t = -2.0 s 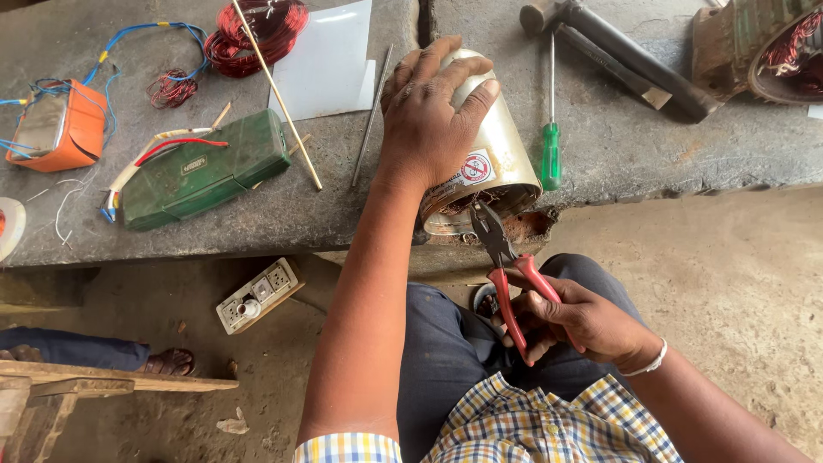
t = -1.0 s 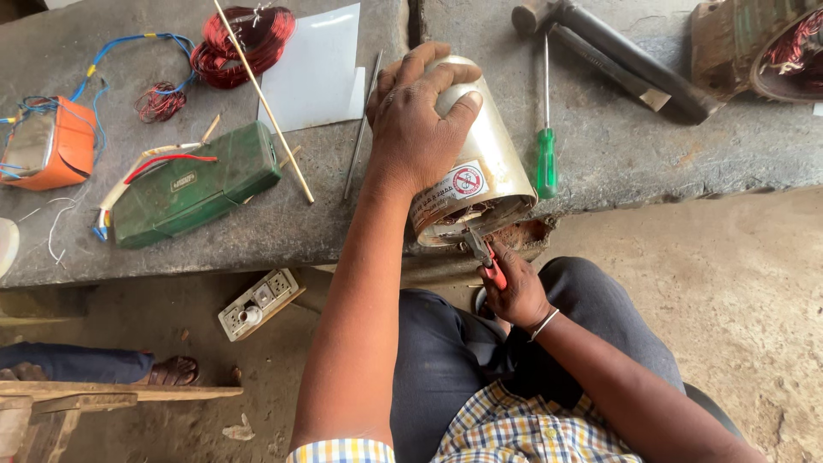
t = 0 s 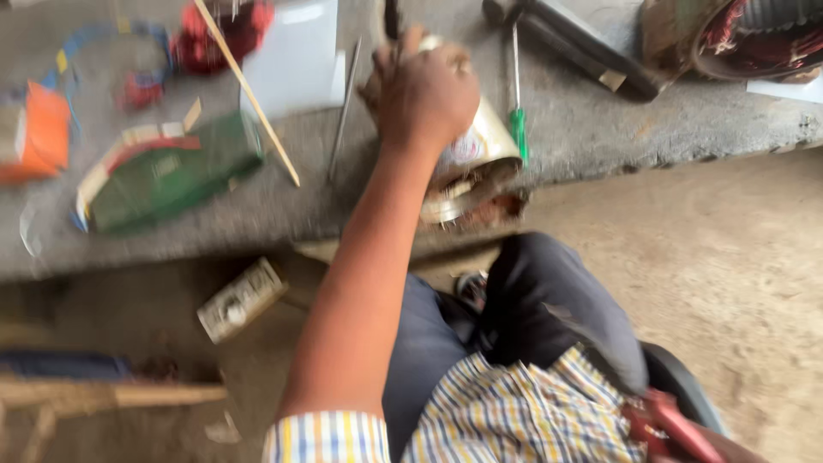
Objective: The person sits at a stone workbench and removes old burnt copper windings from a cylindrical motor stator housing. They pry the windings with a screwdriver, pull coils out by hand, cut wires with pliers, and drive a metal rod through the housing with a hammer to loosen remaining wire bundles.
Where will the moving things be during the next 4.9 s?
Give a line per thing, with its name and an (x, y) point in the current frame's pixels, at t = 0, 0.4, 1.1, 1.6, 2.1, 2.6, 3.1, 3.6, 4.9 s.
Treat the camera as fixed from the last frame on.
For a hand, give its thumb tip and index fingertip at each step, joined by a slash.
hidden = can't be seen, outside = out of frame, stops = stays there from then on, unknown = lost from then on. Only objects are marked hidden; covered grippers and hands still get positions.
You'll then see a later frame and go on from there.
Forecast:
cylindrical metal stator housing: (460, 131) (450, 127) (451, 133) (449, 134) (451, 139) (453, 135) (448, 137) (439, 139) (448, 141)
red-handled pliers: (662, 418) (611, 315) (491, 266) (488, 258) (478, 270) (490, 264) (484, 264) (476, 261) (605, 115)
green-handled screwdriver: (517, 108) (517, 108) (517, 108) (517, 108) (517, 108) (517, 108) (517, 108) (517, 108) (560, 222)
left hand: (462, 69)/(465, 56) (453, 72)/(455, 59) (459, 85)/(456, 73) (457, 86)/(453, 77) (457, 92)/(455, 82) (460, 82)/(458, 74) (453, 88)/(452, 77) (444, 90)/(445, 76) (464, 74)/(467, 66)
right hand: (636, 369)/(640, 360) (632, 341)/(613, 333) (519, 275)/(473, 281) (498, 286)/(471, 287) (477, 282)/(476, 261) (512, 281)/(476, 279) (493, 281)/(479, 306) (492, 292)/(472, 293) (573, 246)/(574, 206)

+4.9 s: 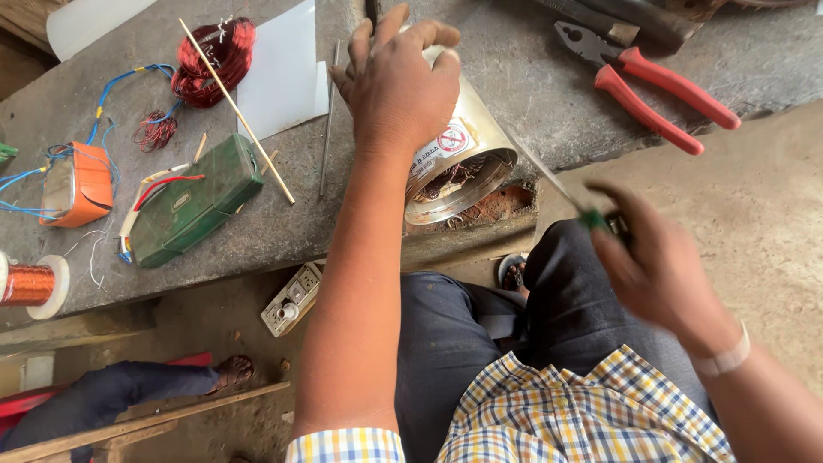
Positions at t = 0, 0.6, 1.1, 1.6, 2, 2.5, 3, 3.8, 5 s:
cylindrical metal stator housing: (444, 132) (429, 139) (440, 132) (449, 122) (456, 114) (458, 113) (459, 116) (459, 106) (454, 103)
green-handled screwdriver: (576, 208) (570, 281) (568, 291) (551, 258) (546, 254) (541, 254) (524, 250) (537, 242) (503, 220)
left hand: (448, 56)/(453, 45) (430, 70)/(434, 59) (445, 56)/(451, 53) unknown
right hand: (598, 233)/(597, 186) (581, 309)/(570, 276) (576, 317)/(568, 283) (560, 287)/(556, 253) (556, 282)/(549, 253) (548, 279)/(543, 254) (533, 272)/(532, 241) (551, 275)/(545, 246) (501, 238)/(507, 225)

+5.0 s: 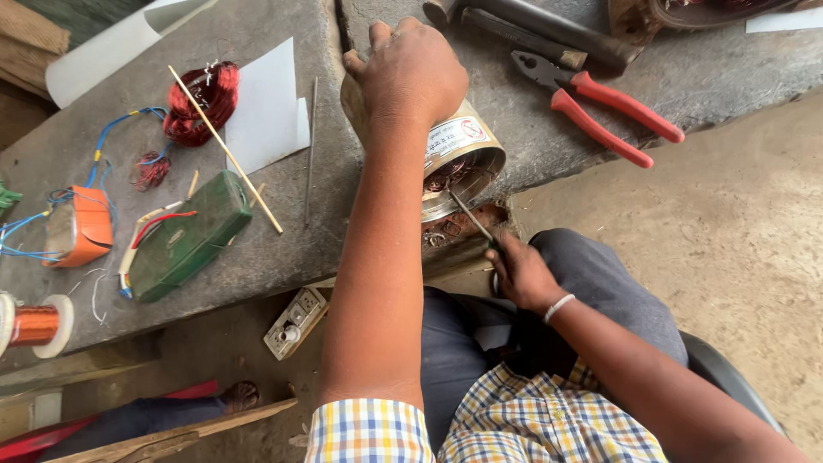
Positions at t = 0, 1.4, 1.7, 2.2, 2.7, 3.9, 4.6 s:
cylindrical metal stator housing: (427, 129) (418, 142) (419, 139) (424, 137) (414, 144) (412, 137) (408, 139)
green-handled screwdriver: (486, 234) (500, 239) (510, 246) (509, 236) (500, 238) (480, 229) (459, 242)
left hand: (444, 65)/(433, 59) (434, 75)/(442, 80) (437, 72)/(444, 75) (440, 71)/(445, 77) (431, 78)/(439, 88) (425, 70)/(429, 71) (411, 74)/(418, 79)
right hand: (486, 252)/(492, 238) (513, 259)/(503, 227) (528, 272)/(515, 237) (524, 256)/(512, 226) (511, 257)/(504, 233) (481, 239)/(481, 222) (469, 239)/(448, 248)

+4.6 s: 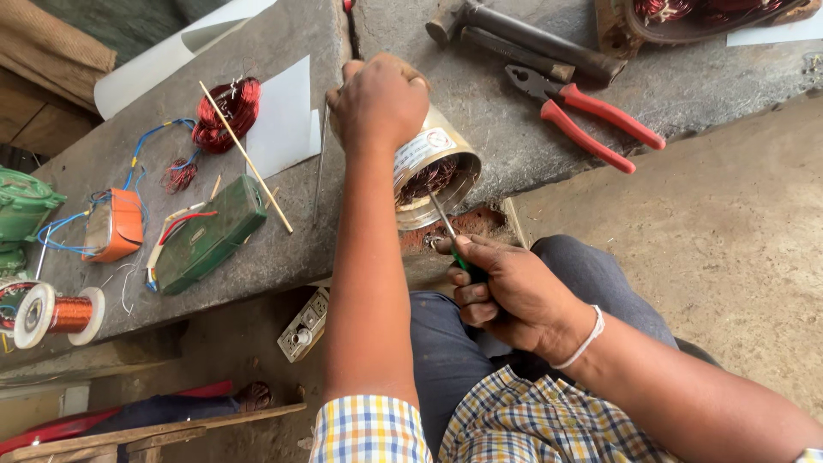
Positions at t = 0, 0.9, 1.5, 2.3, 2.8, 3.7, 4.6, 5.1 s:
cylindrical metal stator housing: (411, 148) (401, 160) (398, 160) (400, 162) (399, 161) (396, 163) stops
green-handled screwdriver: (455, 244) (468, 257) (493, 262) (482, 255) (486, 241) (413, 258) (474, 247) (428, 264)
left hand: (415, 88)/(421, 93) (400, 93)/(409, 100) (392, 97)/(401, 100) (391, 96)/(400, 100) (388, 100)/(397, 102) (383, 98)/(392, 103) (376, 107)/(386, 109) (385, 112)/(371, 90)
right hand: (464, 241)/(445, 250) (482, 282)/(470, 263) (506, 285)/(503, 262) (497, 282)/(494, 251) (493, 255)/(502, 248) (409, 246)/(399, 258) (479, 262)/(462, 235) (433, 281)/(425, 266)

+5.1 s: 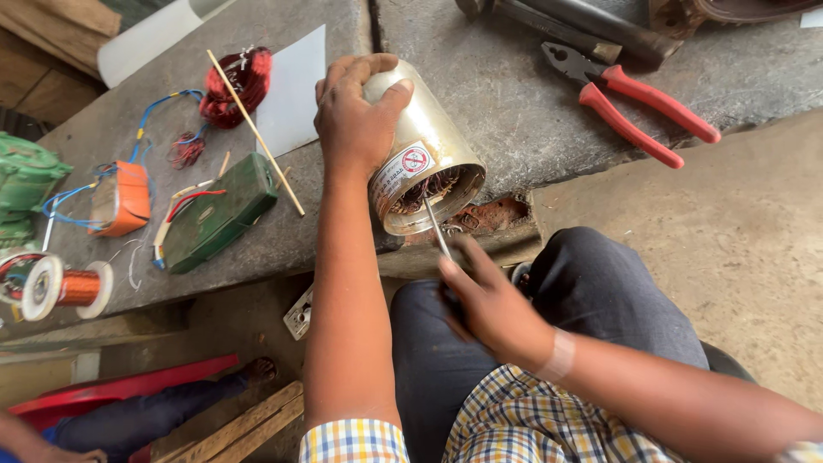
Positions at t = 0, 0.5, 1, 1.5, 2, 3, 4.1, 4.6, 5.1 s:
cylindrical metal stator housing: (411, 147) (418, 140) (409, 137) (408, 138) (416, 137) (421, 137) (425, 140) (427, 137) (434, 126)
red-handled pliers: (607, 89) (607, 89) (643, 59) (486, 279) (456, 265) (444, 262) (490, 242) (476, 254) (478, 243)
green-handled screwdriver: (446, 253) (559, 126) (540, 93) stops
left hand: (407, 89)/(392, 64) (412, 80)/(403, 62) (381, 89)/(372, 62) (379, 87)/(374, 66) (383, 88)/(376, 68) (413, 51)/(404, 55) (386, 41)/(385, 50) (383, 39)/(381, 47) (392, 27)/(388, 34)
right hand: (450, 271)/(441, 255) (588, 142)/(594, 92) (703, 133)/(703, 106) (518, 321)/(501, 296) (495, 279)/(456, 279) (477, 289)/(446, 297) (525, 254)/(506, 286) (473, 288)/(480, 265) (469, 287)/(472, 262)

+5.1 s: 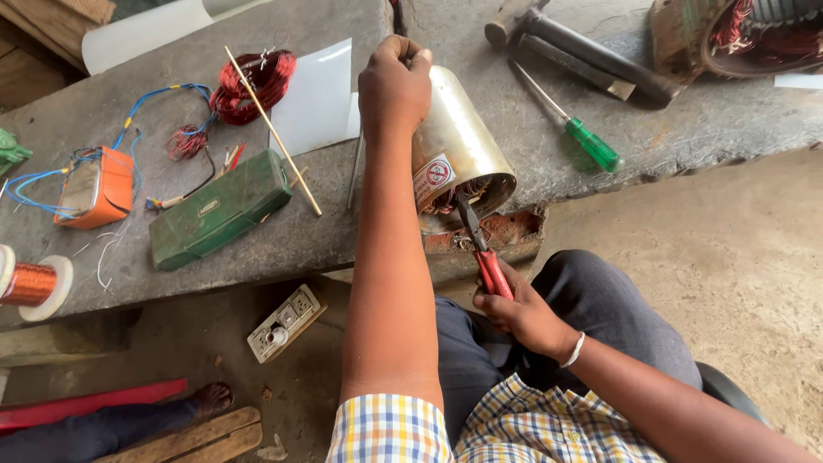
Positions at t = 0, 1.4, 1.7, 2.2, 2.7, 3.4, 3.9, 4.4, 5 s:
red-handled pliers: (486, 258) (489, 256) (496, 254) (510, 257) (500, 253) (649, 135) (638, 133) stops
left hand: (422, 52)/(416, 58) (426, 50)/(412, 75) (425, 51)/(411, 77) (428, 55)/(412, 79) (428, 53)/(413, 74) (468, 45)/(449, 47) (434, 230)/(420, 216) (454, 211)/(436, 190) (472, 212)/(466, 197)
right hand: (474, 302)/(474, 279) (484, 298)/(484, 282) (497, 288)/(488, 274) (517, 306)/(511, 259) (498, 295)/(494, 233) (632, 184)/(667, 108) (581, 136)/(589, 72) (422, 110)/(418, 64) (420, 97)/(425, 57)

